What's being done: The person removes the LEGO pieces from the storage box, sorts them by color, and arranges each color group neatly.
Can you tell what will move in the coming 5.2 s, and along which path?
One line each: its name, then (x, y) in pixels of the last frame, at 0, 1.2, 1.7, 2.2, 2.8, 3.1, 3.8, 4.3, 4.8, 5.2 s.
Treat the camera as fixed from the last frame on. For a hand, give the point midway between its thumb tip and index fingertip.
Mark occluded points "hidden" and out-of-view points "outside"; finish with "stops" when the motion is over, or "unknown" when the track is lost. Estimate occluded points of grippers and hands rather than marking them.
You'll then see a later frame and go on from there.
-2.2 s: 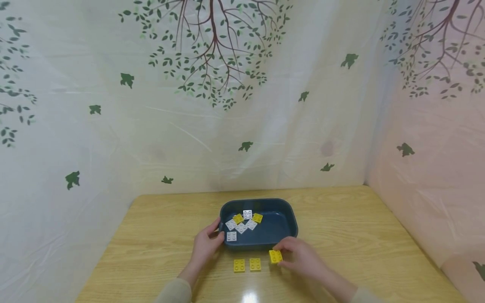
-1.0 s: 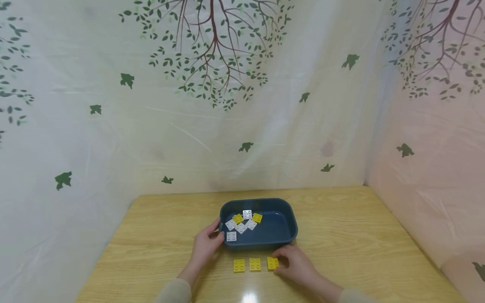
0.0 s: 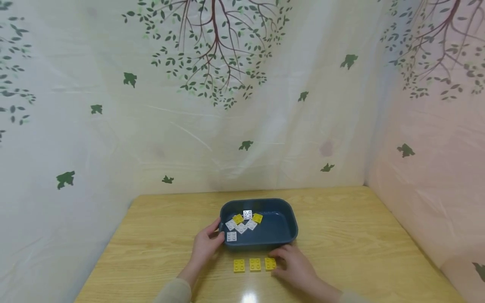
right hand: (271, 263) (259, 215) (258, 209) (259, 210) (258, 213) (258, 214) (258, 215) (259, 216) (261, 213) (259, 210)

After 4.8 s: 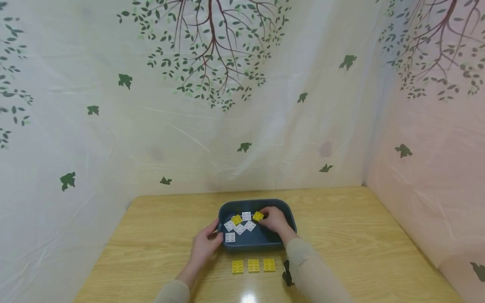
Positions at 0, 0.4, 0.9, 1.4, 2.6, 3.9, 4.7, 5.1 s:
yellow square LEGO brick: (258, 216) (256, 213) (259, 217) (270, 232) (286, 259) (284, 262) stops
right hand: (260, 217) (258, 214) (261, 219) (271, 233) (287, 259) (285, 263) (282, 253) (274, 242)

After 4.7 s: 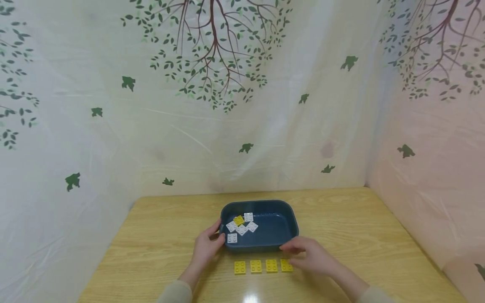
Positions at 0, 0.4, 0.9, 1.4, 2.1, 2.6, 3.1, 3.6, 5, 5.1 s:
right hand: (285, 255) (276, 244) (259, 231) (249, 219) (241, 217) (240, 218) (242, 219) (242, 222) stops

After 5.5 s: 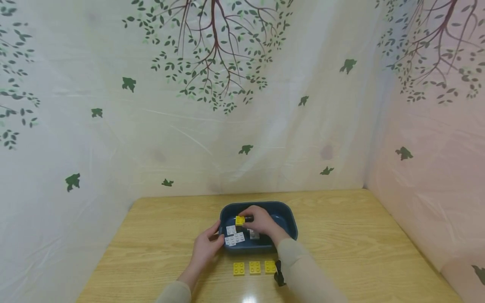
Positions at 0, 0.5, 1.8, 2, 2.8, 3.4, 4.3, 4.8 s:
yellow square LEGO brick: (240, 221) (249, 218) (288, 240) (291, 246) (302, 263) stops
right hand: (241, 220) (250, 217) (289, 240) (293, 246) (303, 264) (300, 265) (299, 241) (274, 230)

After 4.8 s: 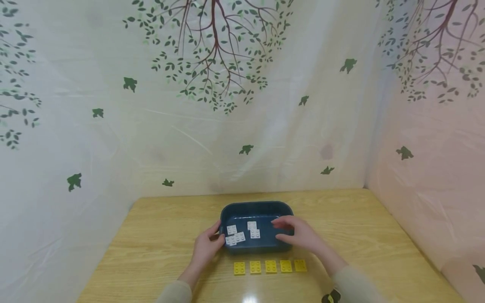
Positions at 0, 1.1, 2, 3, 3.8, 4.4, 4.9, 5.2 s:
white square LEGO brick: (255, 234) (255, 234) (256, 233) (255, 229) (262, 227) (259, 237) (249, 252) (246, 263)
right hand: (274, 230) (258, 230) (256, 231) (257, 230) (264, 227) (261, 237) (251, 254) (247, 264)

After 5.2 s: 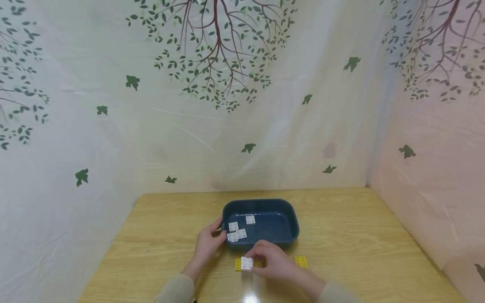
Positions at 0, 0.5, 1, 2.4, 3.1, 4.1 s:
white square LEGO brick: (246, 263) (243, 277) (241, 281) stops
right hand: (247, 264) (243, 278) (242, 282) (243, 254) (242, 228) (242, 229)

